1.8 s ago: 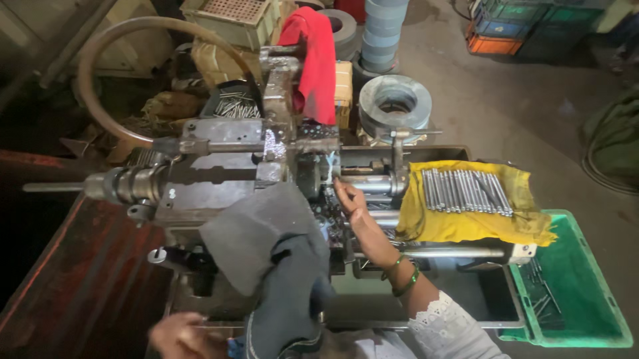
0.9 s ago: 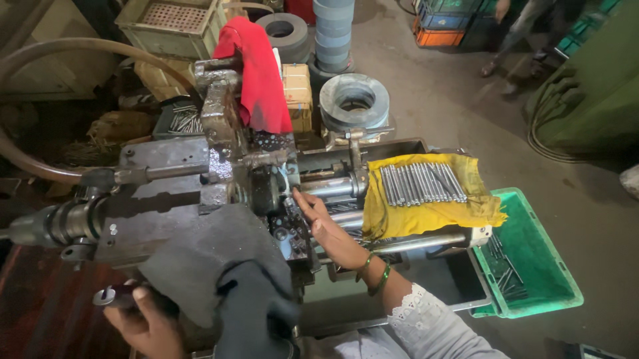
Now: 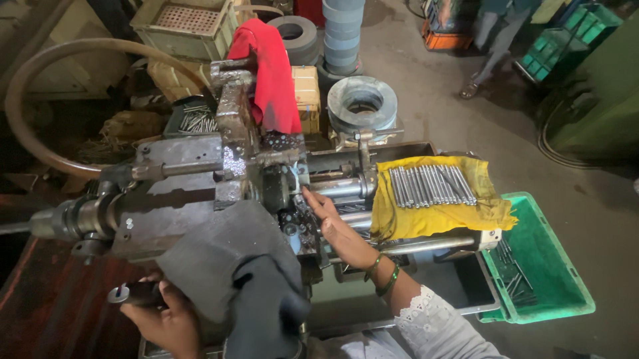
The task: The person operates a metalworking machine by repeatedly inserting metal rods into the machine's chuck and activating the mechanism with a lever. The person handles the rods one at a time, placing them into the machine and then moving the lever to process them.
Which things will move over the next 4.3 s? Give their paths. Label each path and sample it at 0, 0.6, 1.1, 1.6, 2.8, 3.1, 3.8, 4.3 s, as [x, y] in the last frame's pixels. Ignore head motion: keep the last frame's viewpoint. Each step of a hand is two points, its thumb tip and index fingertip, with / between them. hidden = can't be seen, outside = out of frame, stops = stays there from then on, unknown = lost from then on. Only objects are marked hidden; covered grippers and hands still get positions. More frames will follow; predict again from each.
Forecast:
black-handled machine lever: [140, 294] [142, 290] [151, 291] [153, 291] [149, 291] [150, 291] [140, 294] [144, 296]
right hand: [328, 223]/[305, 190] [326, 223]/[305, 191] [323, 220]/[302, 192] [324, 220]/[304, 193] [324, 220]/[305, 191] [324, 219]/[304, 191] [350, 204]/[345, 178] [447, 182]/[449, 174]

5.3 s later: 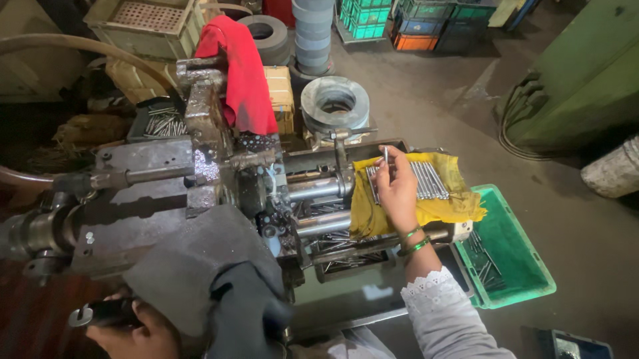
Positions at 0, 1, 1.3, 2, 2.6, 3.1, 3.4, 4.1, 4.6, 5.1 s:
shiny steel rod: [385, 158] [380, 162] [380, 162] [378, 162] [380, 161] [378, 161] [379, 162] [342, 181] [275, 196] [277, 194]
right hand: [380, 165]/[381, 149] [377, 167]/[376, 153] [377, 166]/[376, 153] [375, 165]/[375, 153] [376, 165]/[375, 152] [375, 165]/[376, 153] [376, 166]/[376, 154] [341, 182]/[341, 175] [281, 198]/[286, 198] [280, 193]/[286, 195]

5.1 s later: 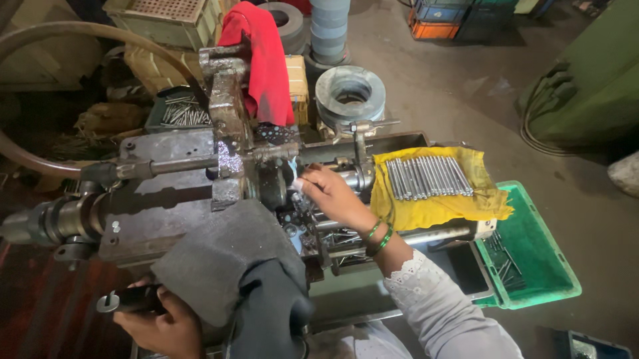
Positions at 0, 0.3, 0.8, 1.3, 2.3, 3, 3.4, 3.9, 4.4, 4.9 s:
shiny steel rod: [296, 185] [308, 186] [319, 185] [308, 189] [295, 188] hidden hidden hidden hidden hidden
left hand: [162, 290]/[136, 295] [163, 290]/[139, 296] [162, 289]/[135, 292] [162, 288]/[134, 292] [160, 292]/[127, 303] [160, 292]/[128, 301] [157, 291]/[123, 301] stops
right hand: [299, 184]/[304, 186] [326, 180]/[327, 182] [342, 181]/[334, 175] [329, 182]/[320, 178] [318, 200]/[298, 183] [324, 213]/[301, 189] [324, 213]/[301, 188] [323, 215]/[301, 187] stops

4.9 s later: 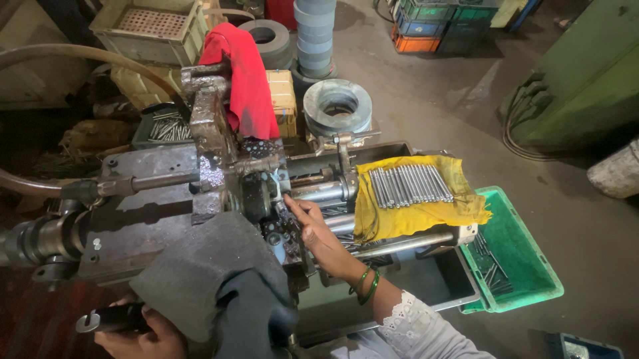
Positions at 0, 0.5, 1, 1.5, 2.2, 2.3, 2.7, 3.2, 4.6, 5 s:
right hand: [307, 229]/[286, 198] [308, 228]/[286, 198] [307, 228]/[285, 198] [306, 227]/[284, 198] [306, 228]/[283, 199] [305, 228]/[282, 199] [304, 229]/[282, 199] [304, 229]/[281, 199] [358, 197]/[352, 182] [401, 172]/[402, 165]

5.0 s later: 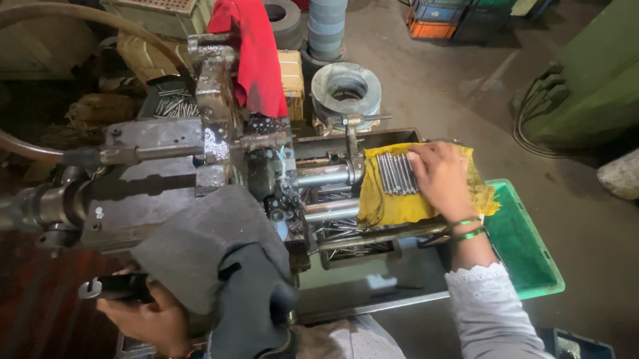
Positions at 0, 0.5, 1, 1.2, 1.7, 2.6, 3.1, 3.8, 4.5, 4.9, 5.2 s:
shiny steel rod: hidden hidden hidden hidden [377, 165] [358, 168] [356, 176] [350, 184] [349, 185] [312, 182] [290, 179]
left hand: [150, 275]/[117, 285] [148, 275]/[122, 279] [149, 275]/[122, 278] [150, 276]/[125, 277] [149, 276]/[121, 277] [151, 272]/[122, 278] [151, 275]/[127, 273] stops
right hand: [412, 157]/[413, 150] [368, 170]/[382, 152] [371, 172]/[383, 154] [374, 170]/[386, 151] [372, 171]/[376, 152] [350, 174]/[350, 159] [346, 184]/[347, 173] [339, 187]/[339, 179] [338, 187]/[340, 180] [314, 186]/[317, 183] [293, 177]/[302, 184]

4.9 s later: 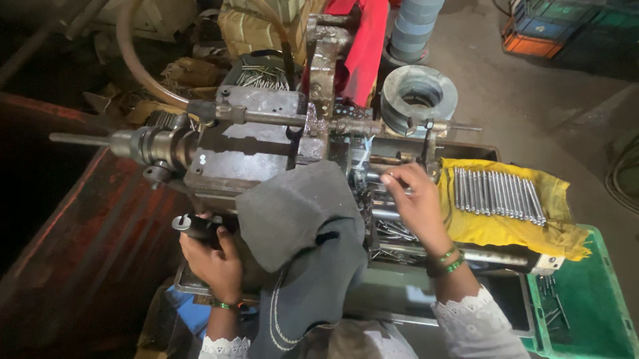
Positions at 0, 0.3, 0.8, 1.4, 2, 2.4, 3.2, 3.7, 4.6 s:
shiny steel rod: [383, 176] [362, 169] [359, 170] [371, 171] [393, 169] [372, 170] [362, 168] hidden hidden
right hand: [385, 180]/[388, 178] [366, 167]/[372, 176] [362, 166]/[372, 178] [381, 168]/[385, 182] [409, 166]/[402, 163] [388, 169]/[381, 164] [386, 189]/[365, 164] [388, 198]/[367, 168] [385, 197]/[367, 168]

